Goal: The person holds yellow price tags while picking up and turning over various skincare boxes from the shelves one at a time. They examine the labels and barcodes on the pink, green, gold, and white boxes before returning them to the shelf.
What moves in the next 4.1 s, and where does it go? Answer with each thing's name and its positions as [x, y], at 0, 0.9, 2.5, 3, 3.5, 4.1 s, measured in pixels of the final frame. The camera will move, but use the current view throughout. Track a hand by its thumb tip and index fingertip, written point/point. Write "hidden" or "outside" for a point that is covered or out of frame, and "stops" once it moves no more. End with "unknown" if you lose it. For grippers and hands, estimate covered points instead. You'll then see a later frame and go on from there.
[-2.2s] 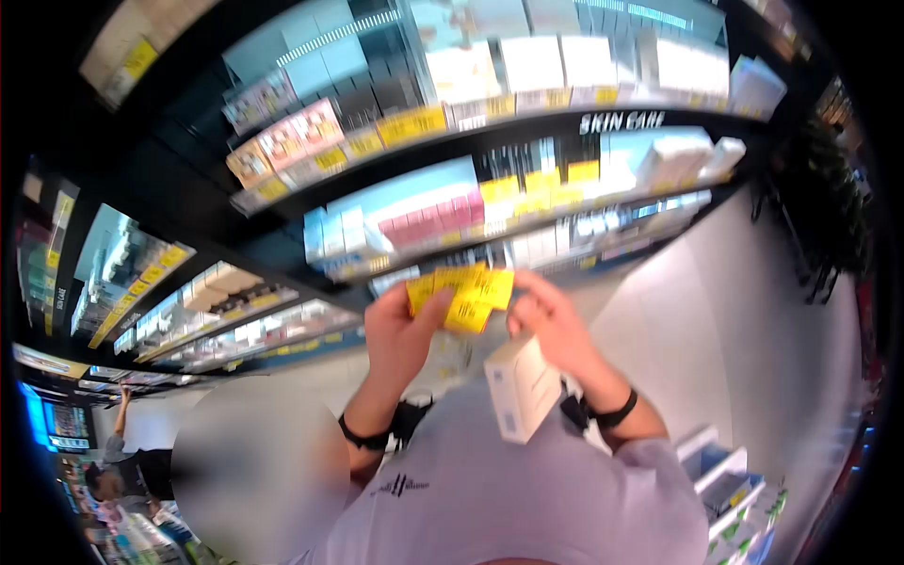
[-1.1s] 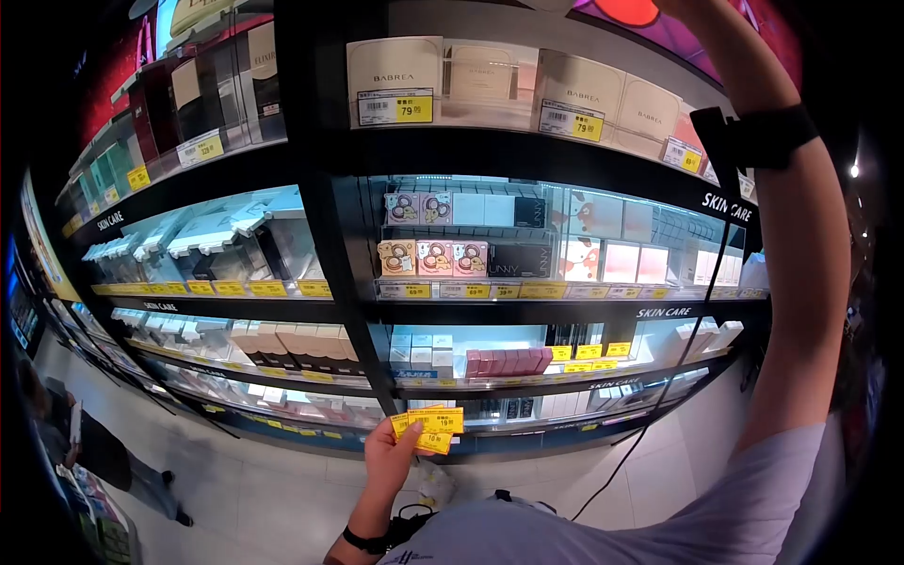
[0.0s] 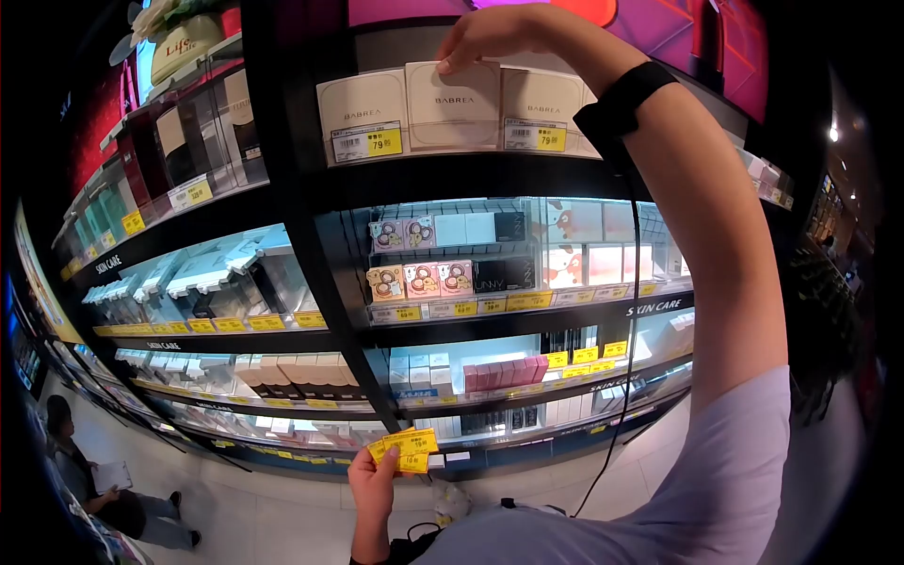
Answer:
bunch of yellow price tags: [404, 449] [410, 459] [446, 442] [437, 448] [428, 454] [425, 458]
cream Babrea box: [540, 107] [541, 93] [693, 338] [619, 157] [524, 37] [535, 56]
left hand: [390, 445]/[393, 439] [396, 454]/[397, 448] [437, 435]/[438, 431] unknown
right hand: [444, 77]/[449, 75] [536, 81]/[523, 64] [657, 291]/[619, 315] unknown

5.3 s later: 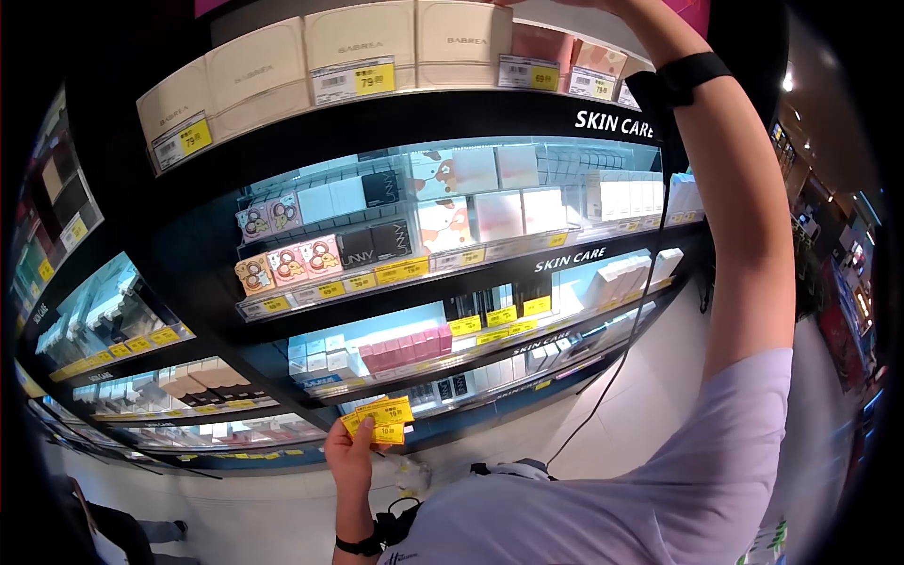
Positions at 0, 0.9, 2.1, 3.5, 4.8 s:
bunch of yellow price tags: [379, 420] [495, 375] [492, 401] [520, 405] [641, 380]
pair of pink bear boxes: [540, 49] [548, 46] [703, 111] [694, 364] [712, 338]
left hand: [366, 416]/[369, 413] [484, 369]/[480, 362] [484, 392]/[484, 387] [511, 394]/[510, 393] [641, 371]/[631, 364]
right hand: outside [546, 48]/[541, 31] [730, 118]/[699, 88] [673, 348]/[679, 342] [723, 326]/[700, 321]

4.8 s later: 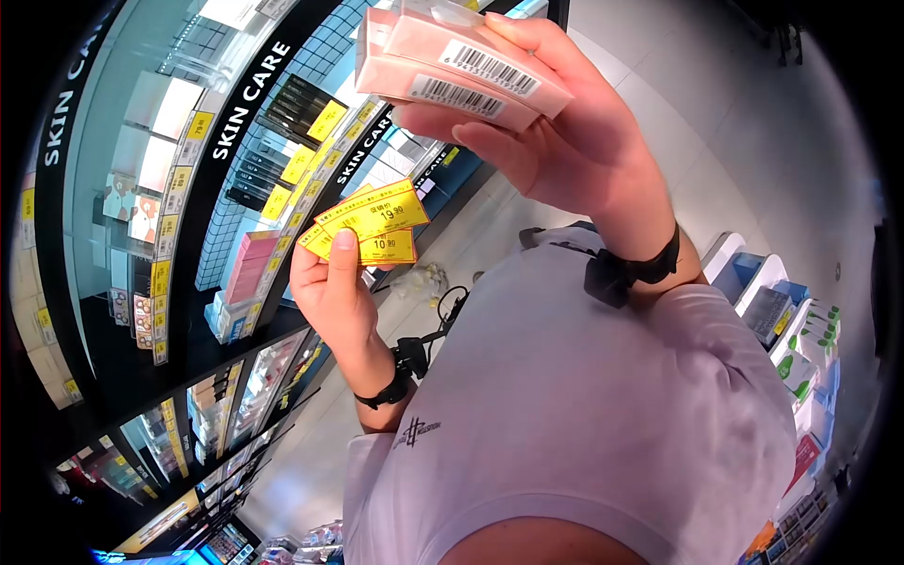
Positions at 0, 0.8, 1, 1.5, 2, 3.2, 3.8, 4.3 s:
bunch of yellow price tags: [367, 225] [400, 221] [387, 230] [316, 275] [242, 327] [195, 312] [187, 307] [195, 322]
pair of pink bear boxes: [459, 71] [474, 51] [447, 43] [284, 116] [203, 256] [133, 303] hidden hidden
left hand: [336, 228]/[339, 208] [372, 221]/[373, 205] [356, 235]/[358, 219] [293, 279]/[294, 263] [237, 326]/[222, 320] [188, 329]/[180, 330] [185, 320]/[175, 320] [192, 335]/[186, 330]
right hand: [506, 15]/[414, 48] [524, 11]/[429, 33] outside/[415, 31] [275, 101]/[275, 64] [188, 245]/[194, 204] [116, 325]/[125, 274] unknown

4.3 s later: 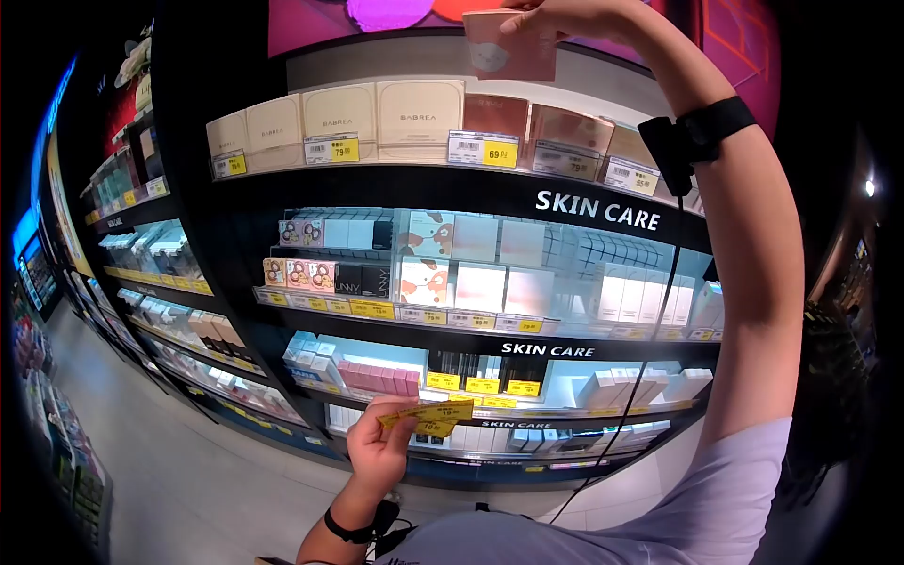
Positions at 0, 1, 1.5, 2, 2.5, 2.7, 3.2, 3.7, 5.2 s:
bunch of yellow price tags: [429, 417] [413, 414] [419, 414] [418, 416] [420, 416] [412, 415] [404, 410] [404, 408] [414, 410]
pair of pink bear boxes: [510, 45] [502, 70] [506, 87] [496, 120] stops
pink spotted box: [571, 133] [571, 133] [571, 133] [571, 133] [571, 133] [571, 133] [571, 133] [571, 133] [605, 92]
left hand: [412, 415]/[410, 405] [396, 413]/[394, 407] [401, 412]/[399, 406] [399, 415]/[397, 411] [402, 416]/[400, 408] [394, 414]/[393, 407] [386, 410]/[385, 402] [385, 409]/[383, 403] [400, 406]/[400, 397]
right hand: [509, 34]/[520, 18] [501, 63]/[512, 47] [505, 70]/[506, 73] [508, 120]/[512, 116] [483, 96]/[485, 76] [490, 111]/[488, 118] [497, 127]/[487, 114] [501, 129]/[482, 115] [631, 81]/[637, 69]

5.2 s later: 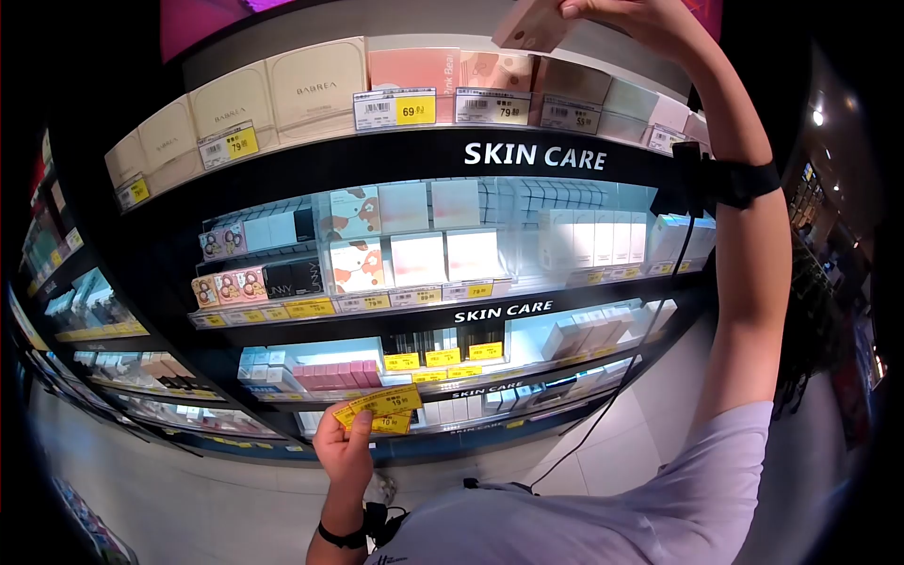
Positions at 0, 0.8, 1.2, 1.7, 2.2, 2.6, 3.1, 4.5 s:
bunch of yellow price tags: [379, 410] [417, 398] [414, 397] [410, 398] [413, 400] [404, 407] [394, 415] [426, 411]
pink spotted box: [535, 24] [599, 294] [570, 287] [566, 286] [572, 24] [507, 40] [505, 43] [500, 77]
left hand: [363, 409]/[360, 400] [400, 396]/[400, 385] [396, 396]/[396, 388] [394, 396]/[393, 388] [397, 397]/[396, 388] [388, 404]/[386, 394] [379, 414]/[377, 405] [413, 411]/[408, 401]
right hand: [566, 11]/outside [631, 290]/[637, 278] [603, 292]/[606, 280] [599, 272]/[606, 266] [612, 20]/[616, 7] [525, 17]/[527, 1] [515, 24]/[517, 7] [572, 88]/[578, 73]

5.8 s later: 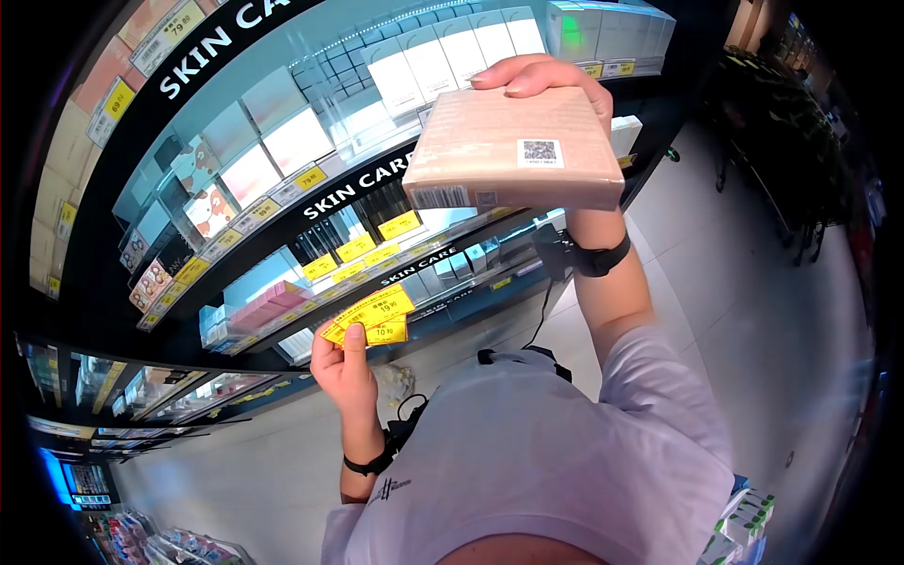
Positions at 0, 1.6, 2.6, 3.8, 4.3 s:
bunch of yellow price tags: [370, 316] [312, 404] [325, 367] [355, 330] [350, 330]
green and gold box: [514, 148] [423, 388] hidden hidden outside
left hand: [352, 322]/[349, 308] [291, 409]/[298, 397] [312, 374]/[311, 365] [342, 339]/[337, 333] [337, 338]/[334, 333]
right hand: [508, 135]/[503, 96] [411, 323]/[351, 379] unknown

